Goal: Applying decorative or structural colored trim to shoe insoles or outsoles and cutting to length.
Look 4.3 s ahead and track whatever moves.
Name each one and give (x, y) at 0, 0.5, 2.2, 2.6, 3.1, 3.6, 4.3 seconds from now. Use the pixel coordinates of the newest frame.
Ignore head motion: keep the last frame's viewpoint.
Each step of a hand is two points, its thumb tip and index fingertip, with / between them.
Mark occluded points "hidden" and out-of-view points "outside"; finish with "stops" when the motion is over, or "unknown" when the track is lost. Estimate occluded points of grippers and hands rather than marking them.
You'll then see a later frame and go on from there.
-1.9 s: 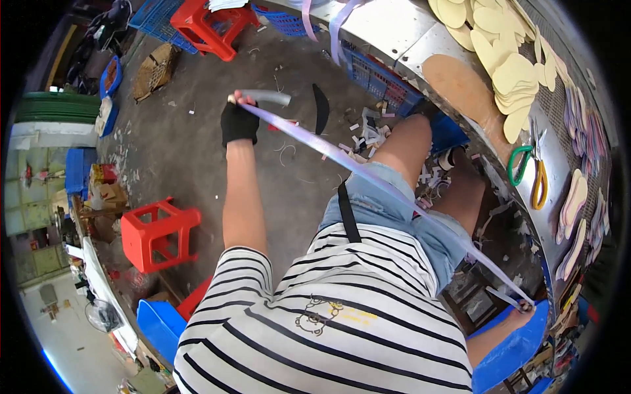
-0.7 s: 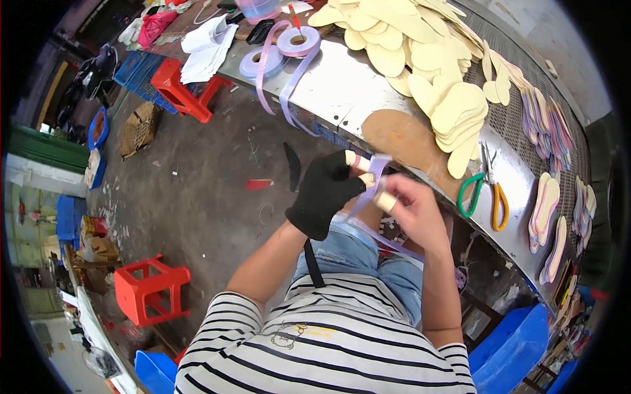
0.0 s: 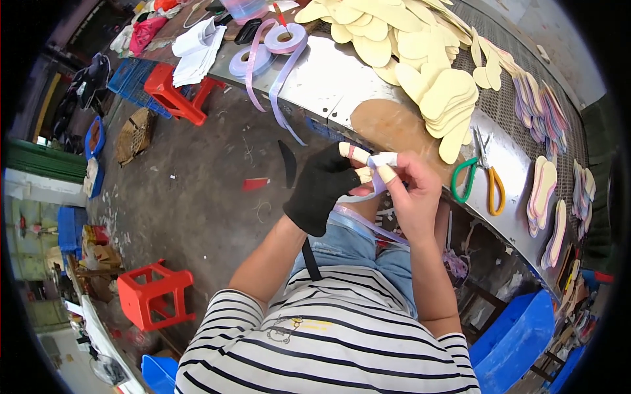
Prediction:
lavender trim ribbon strip: (375, 191) (371, 194) (474, 281) (432, 197) (379, 309) (371, 289) (385, 239)
left hand: (364, 172)/(364, 163) (360, 171)/(366, 166) (204, 148)/(209, 141) (418, 170)/(426, 161) (182, 120)/(165, 121) (151, 120)/(151, 123) (406, 193)/(410, 187)
right hand: (382, 171)/(384, 167) (379, 180)/(383, 176) (575, 225)/(589, 203) (433, 192)/(439, 178) (450, 323)/(456, 322) (445, 286)/(450, 281) (480, 190)/(497, 182)

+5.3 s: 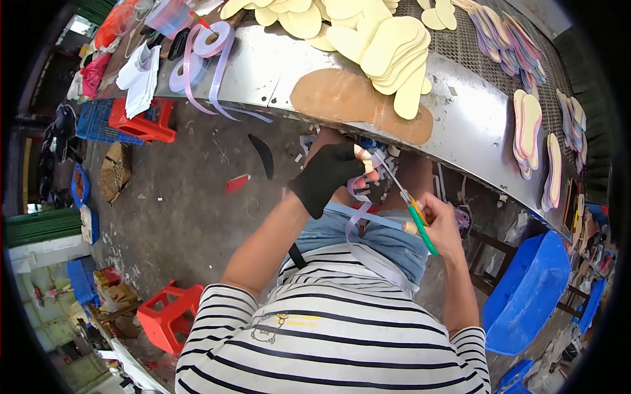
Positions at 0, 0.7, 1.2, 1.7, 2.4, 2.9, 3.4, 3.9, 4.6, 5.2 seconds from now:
lavender trim ribbon strip: (353, 225) (390, 195) (411, 180) (431, 170) (400, 198) (386, 194) (397, 185) (406, 189) (400, 191) (397, 180)
green and orange handled scissors: (410, 205) (475, 95) stops
pale yellow insole: hidden hidden (397, 59) outside (356, 83) (378, 103) (378, 102) (374, 99) (349, 87) (349, 69)
left hand: (367, 165)/(369, 165) (398, 92)/(391, 81) (407, 40)/(397, 19) outside (354, 69)/(353, 55) (374, 107)/(361, 79) (377, 107)/(365, 84) (385, 104)/(380, 78) (361, 64)/(365, 43) (368, 77)/(369, 57)
right hand: (404, 228)/(418, 215) (424, 113)/(417, 107) (453, 45)/(451, 37) (412, 37)/(417, 37) (435, 106)/(429, 88) (432, 104)/(426, 91) (421, 91)/(413, 82) (411, 95)/(417, 85) (395, 110)/(401, 103) (373, 87)/(373, 89)

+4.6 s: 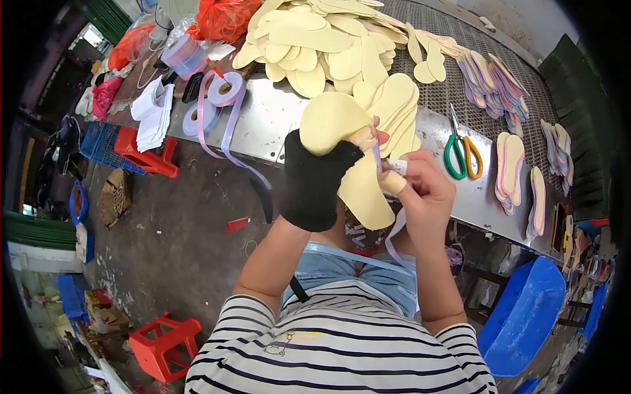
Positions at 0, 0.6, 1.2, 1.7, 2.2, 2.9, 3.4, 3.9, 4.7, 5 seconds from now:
lavender trim ribbon strip: (391, 239) (390, 229) (388, 232) (387, 237) (421, 243) (405, 263) (375, 257) (411, 257) (395, 251) (360, 260)
pale yellow insole: (353, 158) (353, 136) (330, 125) (331, 121) (370, 198) (348, 214) (349, 193) (342, 157) (333, 159) (264, 239)
left hand: (364, 142)/(367, 121) (367, 146)/(369, 125) (347, 131)/(355, 121) (354, 133)/(349, 117) (354, 212)/(345, 202) (354, 210)/(366, 191) (374, 186)/(364, 156) (359, 148)/(355, 127) (349, 179)/(349, 157) (251, 217)/(258, 229)
right hand: (388, 174)/(394, 168) (371, 152)/(371, 153) (369, 180)/(369, 179) (367, 176)/(369, 184) (390, 183)/(392, 173) (394, 219)/(399, 207) (367, 194)/(369, 188) (365, 152)/(369, 150) (365, 192)/(364, 192) (461, 155)/(469, 150)

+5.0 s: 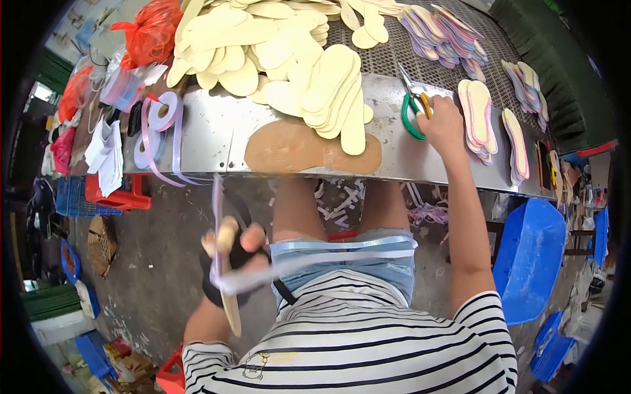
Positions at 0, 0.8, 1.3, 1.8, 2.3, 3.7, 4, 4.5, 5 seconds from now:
lavender trim ribbon strip: (330, 257) (314, 192) (350, 232) (389, 245) (392, 247) (388, 251) (397, 247) (396, 244) (369, 227)
green and orange handled scissors: (414, 101) (347, 235) (372, 221) (414, 125) stops
pale yellow insole: (223, 258) (219, 210) (263, 197) (305, 173) (322, 173) (320, 193) (325, 209) (331, 196) (325, 110)
left hand: (204, 239)/(214, 250) (254, 163)/(268, 165) (288, 166)/(308, 155) (328, 164)/(326, 152) (331, 164)/(331, 159) (285, 103)/(327, 106) (324, 133)/(334, 143) (322, 132)/(330, 123) (324, 148)/(332, 159)
right hand: (425, 115)/(433, 107) (347, 262)/(357, 234) (360, 231)/(381, 219) (352, 183)/(363, 190) (355, 184)/(371, 187) (355, 189)/(360, 197) (353, 177)/(346, 189) (352, 149)/(353, 163) (369, 139)/(367, 135)

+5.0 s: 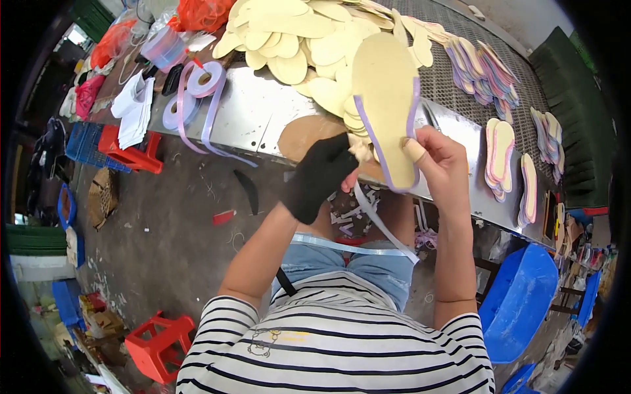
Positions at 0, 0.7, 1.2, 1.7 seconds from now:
lavender trim ribbon strip: (386, 231) (410, 237) (402, 222) (382, 223)
pale yellow insole: (387, 113) (416, 149) (510, 138) (497, 149)
left hand: (361, 150)/(365, 162) (373, 144)/(385, 146) (343, 144)/(359, 125) (336, 133)/(348, 128)
right hand: (405, 150)/(403, 146) (421, 148)/(416, 155) (495, 159)/(511, 153) (395, 165)/(394, 145)

